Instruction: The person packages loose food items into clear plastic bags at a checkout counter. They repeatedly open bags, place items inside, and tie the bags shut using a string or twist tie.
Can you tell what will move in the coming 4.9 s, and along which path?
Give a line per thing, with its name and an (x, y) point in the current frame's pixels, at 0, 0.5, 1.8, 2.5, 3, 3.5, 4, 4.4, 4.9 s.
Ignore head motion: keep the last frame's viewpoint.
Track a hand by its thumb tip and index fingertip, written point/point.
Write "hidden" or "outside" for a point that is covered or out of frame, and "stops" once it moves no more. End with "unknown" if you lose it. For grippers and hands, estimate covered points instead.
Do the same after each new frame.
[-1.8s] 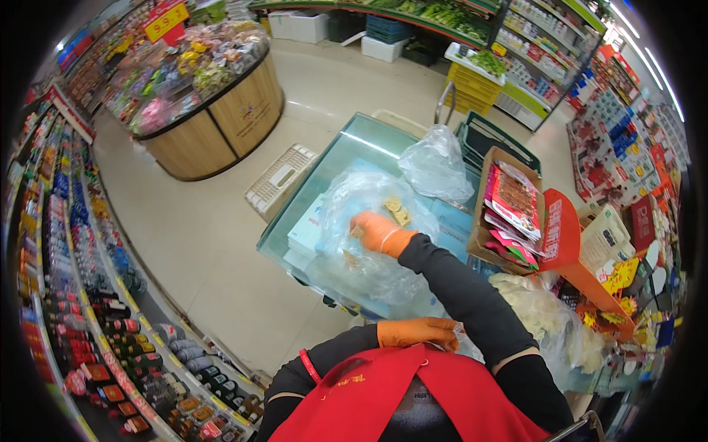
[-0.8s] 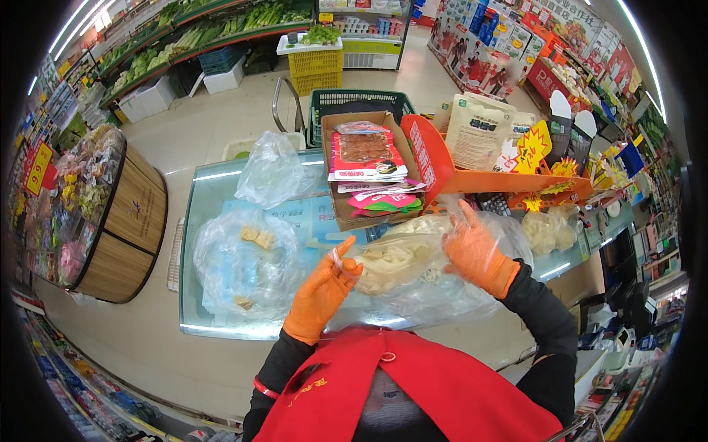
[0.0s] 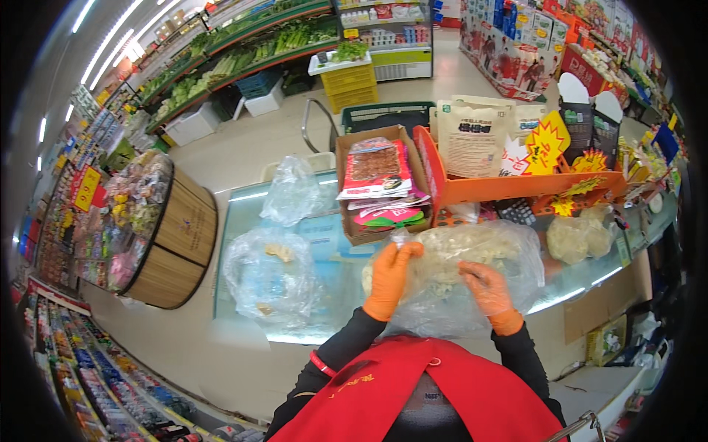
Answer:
clear bag of pale yellow food pieces: (418, 276) (299, 229) (308, 217) stops
small clear plastic bag: hidden hidden hidden hidden hidden (556, 337) (595, 351) (591, 352) (570, 290)
left hand: (411, 249)/(418, 251) (275, 173)/(287, 185) (504, 397)/(505, 391) (575, 349)/(568, 356) (559, 310)/(556, 308) (552, 340)/(550, 340) (595, 345)/(594, 348) (595, 347)/(596, 345) (571, 283)/(571, 282)
right hand: (466, 279)/(461, 266) (466, 284)/(459, 274) (566, 336)/(558, 310) (599, 418)/(604, 409) (620, 399)/(619, 391) (622, 379)/(618, 373) (618, 371)/(611, 365) (602, 356)/(609, 340) (646, 268)/(651, 260)

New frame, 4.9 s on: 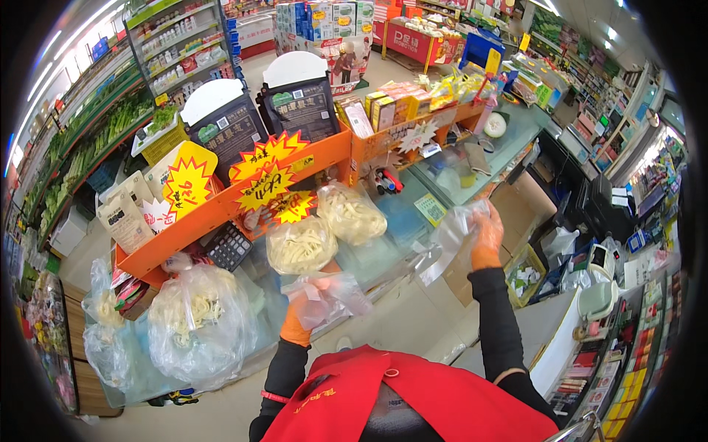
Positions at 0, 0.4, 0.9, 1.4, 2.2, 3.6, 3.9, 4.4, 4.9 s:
small clear plastic bag: (329, 298) (314, 305) (396, 322) (329, 335) (253, 415) (134, 370) (132, 360) (137, 346) (133, 343)
flat clear plastic bag: (449, 238) (438, 165) (435, 184) stops
left hand: (326, 291)/(328, 288) (316, 311)/(311, 298) (382, 337)/(391, 332) (302, 362)/(307, 338) (248, 439)/(252, 418) (120, 374)/(99, 368) (117, 356)/(115, 353) (118, 359)/(131, 356) (137, 359)/(138, 353)
right hand: (476, 212)/(484, 198) (456, 172)/(464, 163) (443, 207)/(449, 180) (353, 318)/(324, 300) (240, 409)/(215, 388) (134, 347)/(136, 347) (139, 350)/(143, 348) (207, 348)/(209, 341) (215, 303)/(205, 277)

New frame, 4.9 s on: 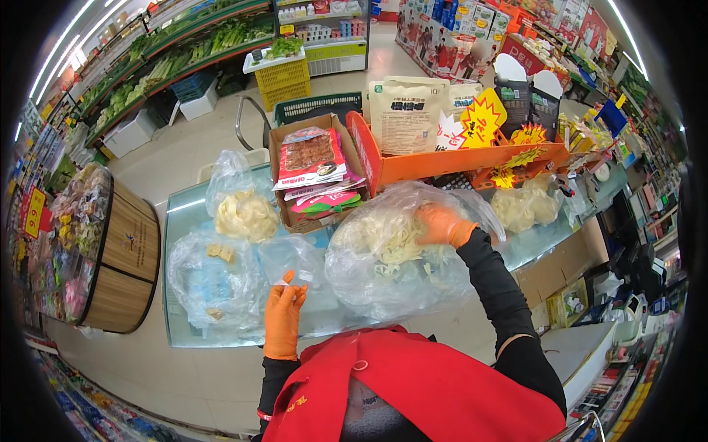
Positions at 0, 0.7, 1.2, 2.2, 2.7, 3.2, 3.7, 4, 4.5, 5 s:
large clear bag of noodles: (400, 252) (407, 248) (416, 246) (426, 262) stops
small clear plastic bag: (290, 265) (314, 251) (319, 244) (303, 255) (335, 214) (440, 228) (375, 212) (338, 251) (353, 254) (352, 245)
large handful of flat white noodles: (400, 234) (413, 240) (419, 238) (505, 163) (456, 247) (429, 239) (387, 186) (350, 226) (363, 238) (352, 251)
left hand: (291, 287)/(291, 280) (336, 273)/(339, 284) (344, 261)/(359, 265) (328, 285)/(318, 282) (356, 243)/(356, 250) (433, 300)/(425, 293) (401, 347)/(421, 340) (295, 305)/(303, 297) (296, 302)/(326, 274) (285, 280)/(304, 241)
right hand: (421, 238)/(413, 209) (431, 223)/(425, 216) (447, 226)/(444, 217) (548, 139)/(527, 117) (482, 226)/(463, 213) (456, 232)/(437, 214) (431, 150)/(395, 131) (356, 195)/(341, 190) (384, 231)/(371, 218) (436, 222)/(427, 210)

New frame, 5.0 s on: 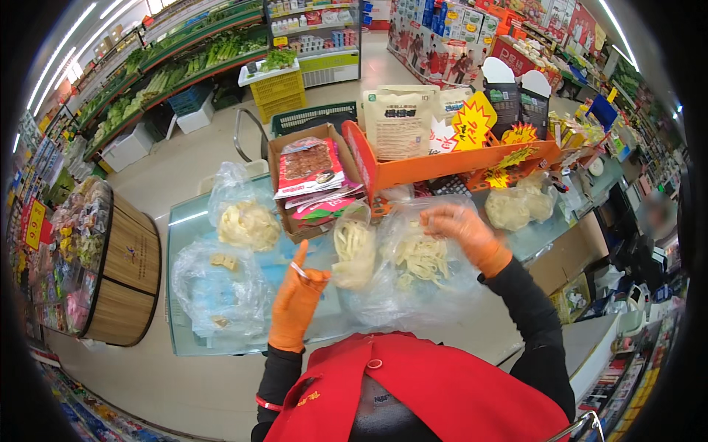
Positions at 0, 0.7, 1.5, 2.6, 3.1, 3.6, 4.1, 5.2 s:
large clear bag of noodles: (426, 265) (426, 265) (426, 265) (426, 265) (426, 265) (423, 250) stops
small clear plastic bag: (353, 249) (341, 252) (341, 259) (335, 262) (329, 260) stops
large handful of flat white noodles: (353, 254) (340, 255) (339, 261) (332, 270) (327, 265) (327, 265) (327, 265) hidden
handful of flat white noodles: (420, 245) (434, 226) (435, 135) (345, 256) hidden hidden hidden hidden
left hand: (289, 282)/(307, 246) (327, 303)/(323, 266) (336, 302)/(303, 268) (299, 276)/(288, 244) (339, 320)/(337, 323) (354, 292)/(356, 297) (336, 321)/(347, 325) (547, 358)/(543, 357)
right hand: (432, 223)/(423, 212) (462, 206)/(452, 194) (460, 106)/(438, 77) (359, 230)/(355, 226) (421, 284)/(418, 267) (449, 217)/(445, 214) (461, 231)/(450, 225) (593, 317)/(581, 294)

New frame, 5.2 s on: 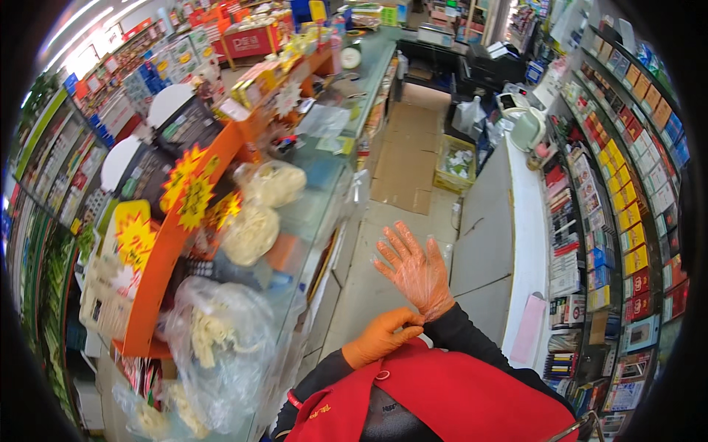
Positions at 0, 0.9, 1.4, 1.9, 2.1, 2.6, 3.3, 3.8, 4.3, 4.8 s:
small clear plastic bag: hidden hidden (385, 247) (403, 197) (395, 220) (383, 242) (328, 387) (285, 435) (266, 441) (228, 417)
left hand: (419, 328)/(418, 325) (365, 209)/(373, 209) (394, 257)/(393, 258) (398, 203)/(402, 200) (387, 220)/(392, 217) (375, 272)/(380, 265) (333, 383)/(333, 384) outside outside (205, 433)/(208, 424)
right hand: (434, 239)/(397, 224) (483, 171)/(466, 173) (459, 155)/(444, 159) (424, 166)/(419, 159) (410, 200)/(392, 184) (393, 218)/(369, 197) (344, 391)/(333, 385) (279, 413)/(278, 409) (252, 425)/(241, 434) (242, 394)/(239, 400)

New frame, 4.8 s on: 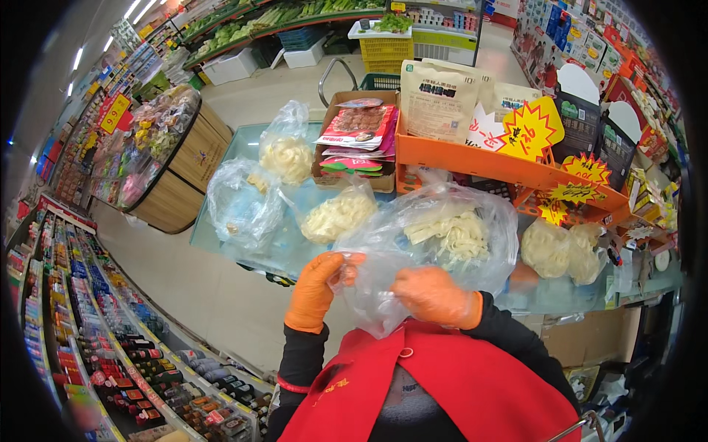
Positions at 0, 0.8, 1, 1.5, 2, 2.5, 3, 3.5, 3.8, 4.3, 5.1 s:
large clear bag of noodles: (448, 234) (448, 234) (431, 238) (435, 231) stops
small clear plastic bag: (374, 285) (417, 284) (419, 269) (398, 243) (423, 273) (451, 323) (451, 324) (420, 277) (411, 235) (422, 257) (383, 215)
clump of flat white noodles: (449, 232) (435, 230) (435, 226) (459, 213) (441, 232) (436, 242) (443, 245) (466, 219) (497, 221) (445, 266) (415, 201)
left hand: (337, 259)/(352, 261) (396, 267)/(401, 269) (395, 265)/(396, 265) (388, 253)/(387, 250) (406, 263)/(413, 258) (427, 330)/(442, 325) (428, 327)/(437, 323) (420, 259)/(422, 253) (393, 205)/(392, 195) (439, 219)/(455, 204) (321, 296)/(360, 261)
right hand: (407, 296)/(399, 293) (458, 238)/(449, 213) (456, 223)/(456, 215) (467, 205)/(463, 194) (440, 264)/(452, 217) (431, 277)/(448, 226) (459, 255)/(458, 230) (459, 217)/(456, 203) (488, 232)/(499, 202) (444, 280)/(438, 250) (431, 181)/(419, 178)

